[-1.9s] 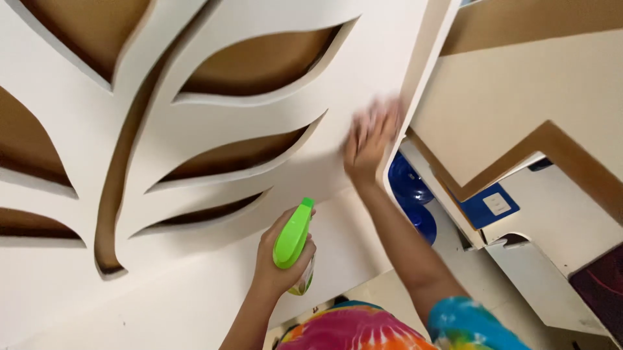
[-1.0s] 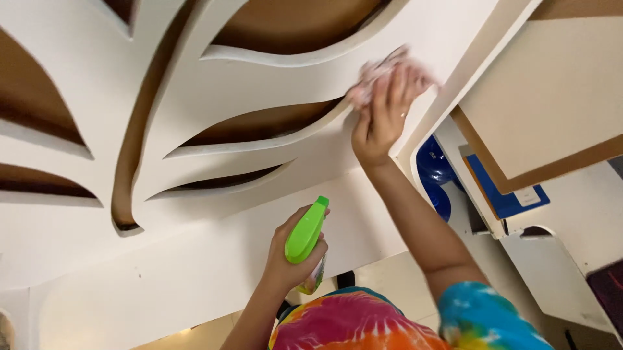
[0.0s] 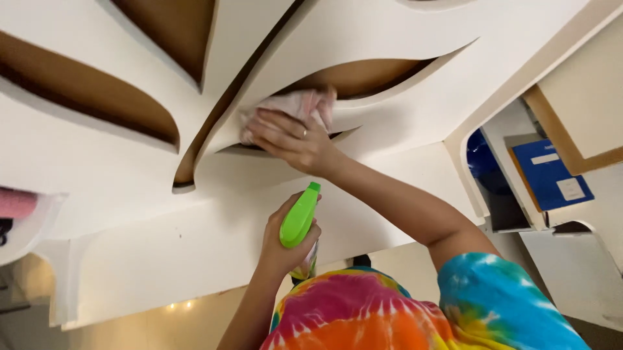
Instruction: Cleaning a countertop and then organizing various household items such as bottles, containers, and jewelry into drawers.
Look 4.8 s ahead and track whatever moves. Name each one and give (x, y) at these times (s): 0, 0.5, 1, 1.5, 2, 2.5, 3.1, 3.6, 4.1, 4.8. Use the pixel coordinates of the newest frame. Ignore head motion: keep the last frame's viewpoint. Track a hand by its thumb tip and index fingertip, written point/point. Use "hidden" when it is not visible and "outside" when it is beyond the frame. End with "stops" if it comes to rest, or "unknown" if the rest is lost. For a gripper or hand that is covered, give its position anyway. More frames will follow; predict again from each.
spray bottle with green trigger: (302, 231) (342, 222) (351, 236) (364, 234) (353, 250) (312, 309) outside (298, 344) (277, 349) outside
pink cloth: (292, 112) (511, 58) (413, 152) (438, 152) (379, 192) (391, 182) (414, 213) (292, 270) (380, 197) (193, 341)
left hand: (316, 225)/(318, 195) (361, 220)/(363, 190) (372, 227)/(368, 200) (387, 227)/(384, 201) (375, 242)/(368, 217) (325, 300)/(320, 273) outside (309, 334)/(302, 307) (281, 340)/(265, 320) outside
right hand: (269, 140)/(258, 135) (482, 77)/(511, 55) (422, 149)/(425, 139) (432, 160)/(444, 142) (375, 199)/(370, 193) (363, 219)/(357, 209) (403, 213)/(401, 207) (298, 282)/(290, 267) (377, 199)/(382, 191) (189, 315)/(178, 310)

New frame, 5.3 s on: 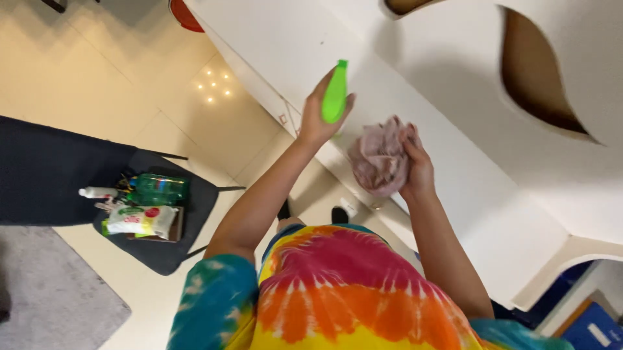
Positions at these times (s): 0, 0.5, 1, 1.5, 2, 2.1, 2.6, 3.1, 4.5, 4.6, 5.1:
spray bottle with green trigger: (334, 102) (375, 110) stops
pink cloth: (380, 157) (403, 171) (319, 197) (218, 271) (190, 270) (185, 276) (164, 268) (179, 265) (174, 213) (190, 194) (219, 63)
left hand: (351, 96)/(336, 66) (379, 131)/(343, 90) (322, 228)/(318, 215) (214, 240)/(206, 234) (129, 298)/(118, 294) (109, 303)/(96, 300) (48, 329)/(55, 331) (28, 337)/(39, 329) (157, 210)/(152, 188) (151, 190)/(142, 164) (207, 95)/(205, 86)
right hand: (406, 136)/(403, 120) (432, 151)/(422, 139) (337, 167)/(313, 165) (279, 206)/(273, 183) (232, 250)/(226, 226) (233, 248)/(227, 225) (269, 222)/(262, 205) (287, 200)/(283, 178) (172, 183)/(165, 173) (176, 165)/(168, 158) (219, 41)/(207, 33)

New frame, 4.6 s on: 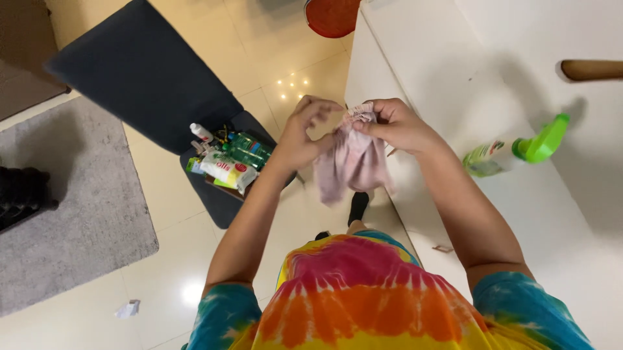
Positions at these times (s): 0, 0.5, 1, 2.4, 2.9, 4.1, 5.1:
pink cloth: (353, 156) (423, 69) (438, 6) (417, 54) (407, 24) hidden hidden
white wet wipes pack: (227, 170) (227, 170) (227, 170) (227, 170) (227, 170) (227, 170) (220, 159)
left hand: (334, 138)/(338, 114) (397, 80)/(391, 73) outside (377, 60)/(377, 42) (350, 104)/(346, 90) (224, 187)/(220, 190) (217, 183)/(219, 192)
right hand: (358, 126)/(351, 118) (455, 38)/(445, 29) outside (443, 58)/(447, 70) (380, 43)/(385, 36) (242, 161)/(243, 154) (224, 165)/(232, 155)

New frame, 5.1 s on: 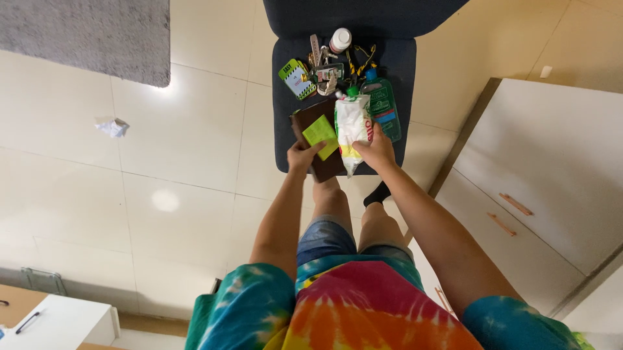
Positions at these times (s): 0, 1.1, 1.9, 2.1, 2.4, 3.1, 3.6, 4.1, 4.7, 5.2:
brown notebook with green sticky note: (319, 139) (485, 340) outside outside outside outside outside outside hidden hidden
white wet wipes pack: (353, 129) (313, 122) stops
left hand: (322, 143)/(311, 142) (448, 286)/(435, 264) outside outside outside outside outside outside (396, 304)/(396, 286) (365, 200)/(359, 188)
right hand: (353, 142)/(366, 125) (464, 311)/(465, 287) outside outside outside outside outside outside (411, 317)/(426, 301) (405, 217)/(408, 197)

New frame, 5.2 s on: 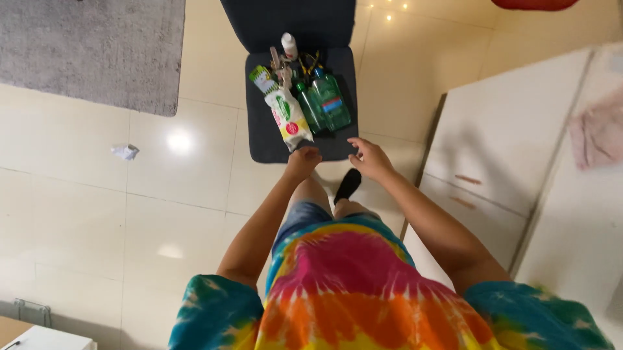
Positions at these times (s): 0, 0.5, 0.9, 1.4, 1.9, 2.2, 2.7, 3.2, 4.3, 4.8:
large green bottle with blue cap: (330, 99) (334, 94) (325, 99) (347, 110) (533, 140) outside outside outside stops
small green bottle with green cap: (311, 108) (316, 103) (312, 114) (325, 101) (446, 140) (532, 168) (547, 158) (619, 113) outside outside
left hand: (321, 157)/(317, 150) (323, 102)/(309, 95) (316, 105)/(299, 100) (325, 104)/(323, 86) (453, 153)/(458, 132) (547, 183)/(552, 159) (567, 172)/(569, 147) outside outside (601, 168)/(609, 146)
right hand: (349, 156)/(349, 139) (334, 102)/(344, 82) (322, 101)/(338, 87) (343, 108)/(362, 99) (536, 136)/(566, 136) outside outside outside outside outside

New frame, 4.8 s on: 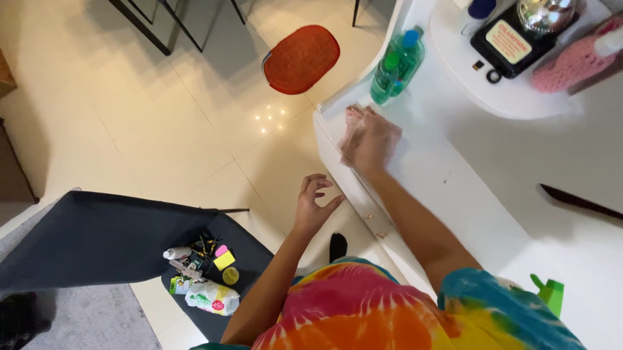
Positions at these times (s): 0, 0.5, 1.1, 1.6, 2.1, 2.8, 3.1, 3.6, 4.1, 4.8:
pink cloth: (371, 136) (374, 161) (421, 189) (409, 199) stops
white wet wipes pack: (212, 297) (212, 297) (212, 297) (212, 297) (212, 297) (213, 300) (214, 303) (216, 305) (211, 300) (305, 211)
small white bottle: (176, 253) (176, 253) (176, 253) (176, 253) (176, 253) (176, 253) (176, 253) (176, 253) (170, 256) (233, 278)
left hand: (343, 198)/(330, 186) (359, 216)/(348, 203) (370, 236)/(363, 223) (286, 262)/(280, 253) (181, 327)/(178, 322) (201, 311)/(198, 318) (201, 308)/(199, 310) (167, 287)/(154, 283) (152, 263)/(145, 260) (217, 287)/(209, 278)
right hand: (349, 140)/(368, 115) (388, 158)/(387, 158) (390, 201)/(397, 187) (285, 234)/(283, 228) (190, 311)/(195, 308) (204, 312)/(206, 293) (201, 319)/(195, 293) (199, 314)/(199, 297) (198, 309)/(199, 299) (306, 219)/(309, 210)

